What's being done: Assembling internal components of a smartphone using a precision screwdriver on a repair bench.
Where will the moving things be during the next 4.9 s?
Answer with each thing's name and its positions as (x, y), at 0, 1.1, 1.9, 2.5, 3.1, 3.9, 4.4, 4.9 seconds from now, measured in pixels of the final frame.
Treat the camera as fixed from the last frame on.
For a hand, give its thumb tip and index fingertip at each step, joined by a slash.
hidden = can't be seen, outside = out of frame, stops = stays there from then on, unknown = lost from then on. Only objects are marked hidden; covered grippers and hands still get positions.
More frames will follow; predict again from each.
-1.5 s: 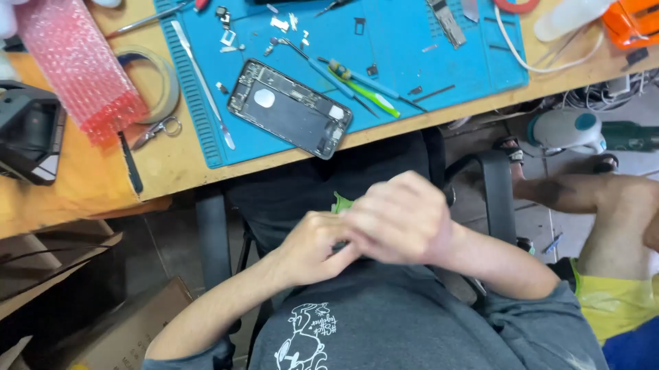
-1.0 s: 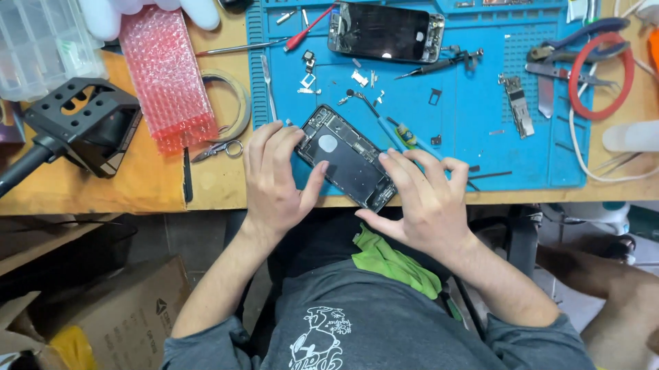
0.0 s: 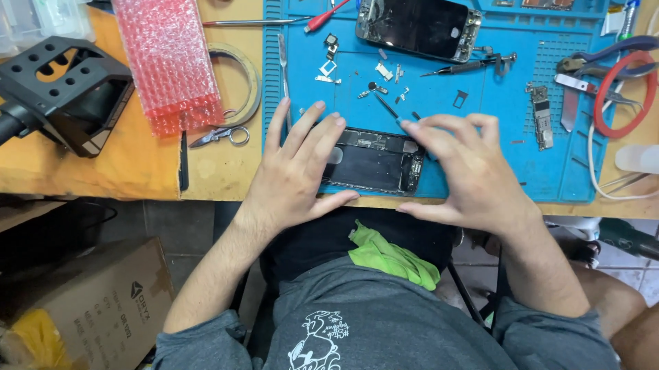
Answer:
open black smartphone housing: (362, 161) (386, 179) (379, 181) (368, 191) (368, 192) (380, 164) (387, 153) (392, 150)
black precision screwdriver with silver cap: (468, 66) (468, 66) (468, 66) (468, 66) (527, 45) (603, 128) (599, 173) (575, 152)
left hand: (367, 193)/(343, 124) (376, 192)/(378, 138) (370, 191)/(376, 140) (367, 198)/(374, 142) (367, 200)/(375, 141) (381, 194)/(376, 140) (379, 194)/(370, 144) (381, 195)/(367, 146)
right hand: (395, 208)/(408, 124) (583, 146)/(593, 144) (451, 181)/(462, 165) (494, 51)/(496, 62) (506, 62)/(509, 55) (571, 133)/(581, 126) (580, 175)/(565, 164) (555, 152)/(560, 143)

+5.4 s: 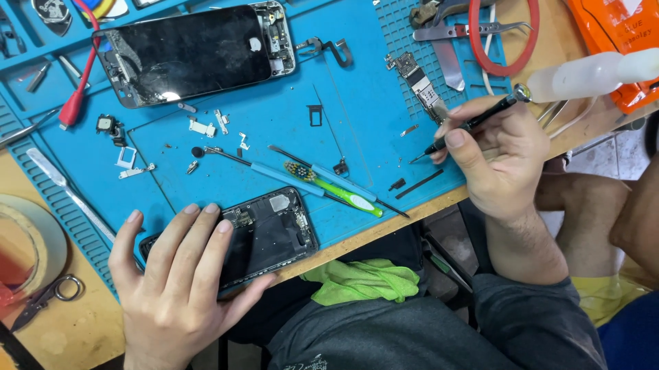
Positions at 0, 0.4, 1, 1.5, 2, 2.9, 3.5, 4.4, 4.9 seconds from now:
open black smartphone housing: (233, 245) (226, 247) (220, 248) (235, 239) (231, 240) (228, 239) (231, 237) stops
black precision screwdriver with silver cap: (471, 124) (475, 132) (354, 105) (351, 128) (358, 158) (359, 166) (353, 158) (338, 178) (330, 184)
left hand: (277, 272)/(226, 226) (274, 279)/(224, 225) (268, 257)/(238, 224) (295, 264)/(264, 205) (293, 258)/(262, 201) (289, 254)/(261, 200) (282, 258)/(274, 200) (289, 260)/(271, 200) (289, 260)/(272, 199)
right hand: (450, 131)/(458, 114) (453, 138)/(465, 121) (341, 120)/(352, 83) (330, 145)/(342, 121) (339, 177)/(337, 159) (341, 186)/(336, 166) (335, 174)/(335, 153) (323, 198)/(318, 179) (315, 205)/(309, 182)

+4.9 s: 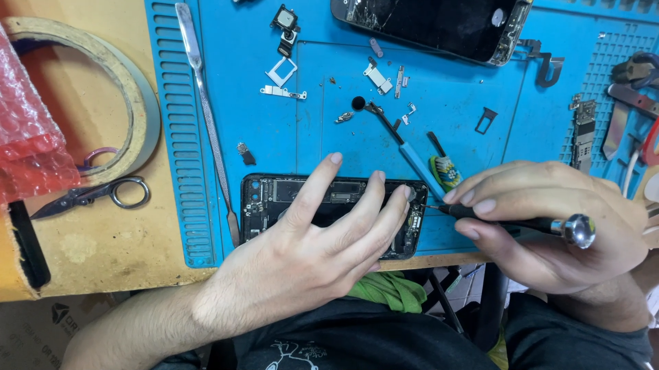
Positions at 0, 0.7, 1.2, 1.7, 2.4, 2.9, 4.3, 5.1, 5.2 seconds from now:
black precision screwdriver with silver cap: (507, 219) (490, 218) (480, 238) (468, 239) (472, 234) (469, 237) (475, 243) (472, 241) (468, 240)
left hand: (386, 265)/(404, 198) (385, 264)/(408, 199) (382, 259)/(405, 198) (381, 264)/(401, 202) (381, 265)/(399, 201) (381, 265)/(398, 204) (379, 266)/(403, 203) (377, 267)/(375, 195) (377, 269)/(373, 194)
right hand: (460, 227)/(478, 205) (448, 229)/(465, 207) (436, 250)/(472, 209) (458, 247)/(507, 246) (454, 246)/(458, 217) (465, 247)/(442, 213) (467, 263)/(452, 218) (476, 262)/(446, 217) (473, 259)/(443, 217)

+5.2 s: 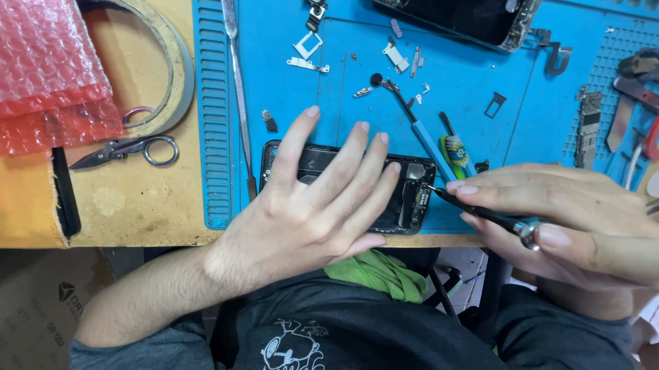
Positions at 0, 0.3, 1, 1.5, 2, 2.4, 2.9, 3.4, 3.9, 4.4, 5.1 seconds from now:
open black smartphone housing: (348, 187) (346, 189) (370, 184) (375, 184) (380, 194) (345, 207) (342, 206) (342, 205) (343, 206) (345, 203) (355, 178)
black precision screwdriver with silver cap: (481, 211) (638, 222) (643, 187) (641, 181) (612, 193) (499, 205) (489, 202) (488, 208) (483, 222) (475, 224) (492, 167)
left hand: (389, 242)/(391, 164) (397, 241)/(393, 164) (410, 236)/(400, 169) (412, 236)/(401, 169) (403, 224)/(389, 199) (379, 238)/(377, 215) (359, 218)/(367, 212) (373, 223)/(357, 217) (363, 222)/(356, 212) (374, 221)/(366, 202) (400, 252)/(388, 163)
right hand: (484, 230)/(457, 188) (605, 232)/(602, 196) (626, 182)/outside (625, 177)/outside (607, 191)/outside (504, 201)/(618, 194) (494, 199)/(605, 195) (496, 200)/(606, 204) (476, 213)/(626, 256) (464, 217)/(590, 265) (482, 178)/(575, 156)

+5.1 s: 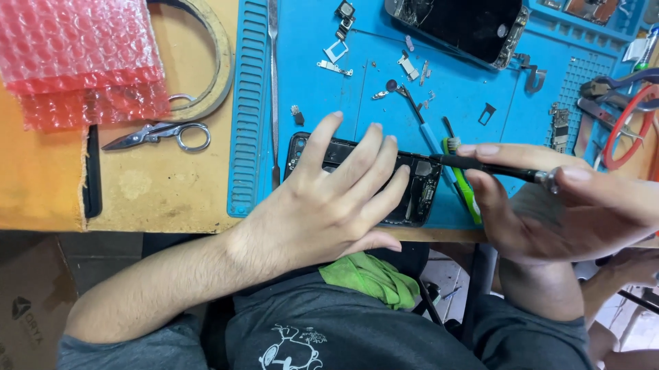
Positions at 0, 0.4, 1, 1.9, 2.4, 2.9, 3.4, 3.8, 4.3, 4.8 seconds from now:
black precision screwdriver with silver cap: (486, 168) (464, 165) (448, 161) (456, 153) (451, 157) (449, 161) (446, 159) (446, 163) stops
left hand: (403, 247)/(396, 165) (394, 241)/(396, 160) (387, 230)/(396, 162) stops
right hand: (474, 180)/(554, 154) (459, 198)/(504, 165) (434, 171)/(499, 155) (443, 168)/(455, 148) (440, 162)/(498, 150) (437, 168)/(495, 157) (438, 162)/(505, 158) (427, 164)/(501, 164) (432, 160)/(495, 155) (427, 163)/(484, 165)

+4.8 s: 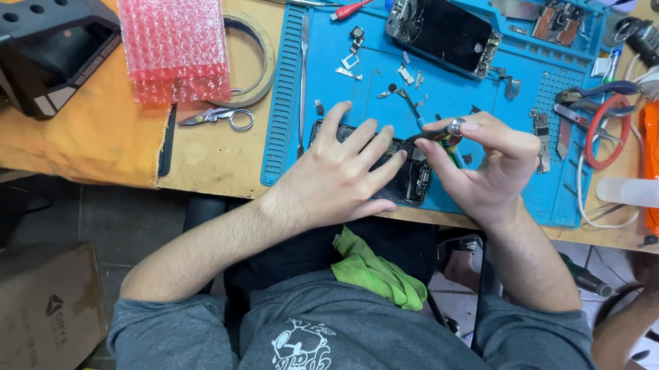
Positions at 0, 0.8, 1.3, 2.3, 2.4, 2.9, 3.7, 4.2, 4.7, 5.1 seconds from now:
open black smartphone housing: (372, 163) (371, 163) (372, 164) (371, 157) (372, 156) (373, 158) (369, 159) (382, 160) stops
black precision screwdriver with silver cap: (431, 135) (433, 132) (432, 133) (441, 133) (455, 129) (470, 135) (585, 225) (533, 202) (548, 200) (541, 192)
left hand: (395, 207)/(399, 151) (396, 209)/(400, 152) (394, 209)/(400, 152) (383, 191)/(371, 131) (386, 187)/(376, 136) (380, 195)/(379, 139) (382, 198)/(377, 140) (385, 199)/(381, 145) stops
right hand: (422, 140)/(462, 130) (423, 140)/(462, 125) (420, 141)/(461, 125) (433, 142)/(471, 124) (446, 134)/(508, 118) (454, 147)/(523, 120) (586, 222)/(574, 218) (545, 205)/(531, 201) (514, 200)/(526, 185) (506, 197)/(514, 176)

